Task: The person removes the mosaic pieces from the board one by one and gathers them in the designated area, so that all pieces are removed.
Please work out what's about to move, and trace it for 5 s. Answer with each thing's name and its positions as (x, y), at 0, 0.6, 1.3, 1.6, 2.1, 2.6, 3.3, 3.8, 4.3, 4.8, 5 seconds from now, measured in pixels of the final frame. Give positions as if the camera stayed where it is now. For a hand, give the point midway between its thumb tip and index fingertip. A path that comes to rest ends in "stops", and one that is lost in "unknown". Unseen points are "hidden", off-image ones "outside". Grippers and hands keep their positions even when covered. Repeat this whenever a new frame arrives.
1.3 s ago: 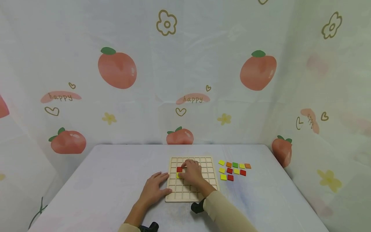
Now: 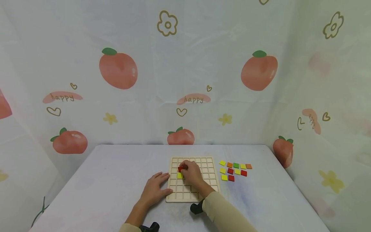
red square mosaic tile: (181, 168) (190, 165) (206, 160) (215, 159) (229, 161) (236, 166) (240, 178) stops
right hand: (179, 170) (188, 166) (204, 160) (213, 159) (228, 161) (237, 167) (240, 178) (239, 177) (233, 169) (220, 163) (216, 163)

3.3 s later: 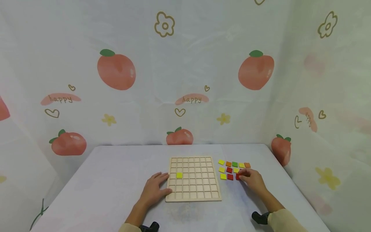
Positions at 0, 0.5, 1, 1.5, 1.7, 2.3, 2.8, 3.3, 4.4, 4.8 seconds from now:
right hand: (239, 177) (238, 176) (232, 168) (219, 163) (215, 163) (203, 165) (192, 170) (182, 172) (178, 178) (178, 177)

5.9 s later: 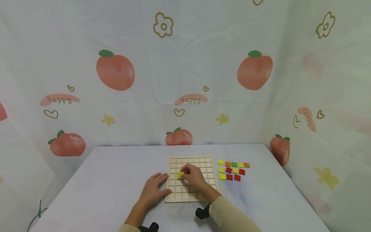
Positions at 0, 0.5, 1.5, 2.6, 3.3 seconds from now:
yellow square mosaic tile: (181, 175) (190, 171) (215, 167) (243, 174) (245, 178)
right hand: (179, 175) (188, 173) (215, 168) (243, 176) (245, 178)

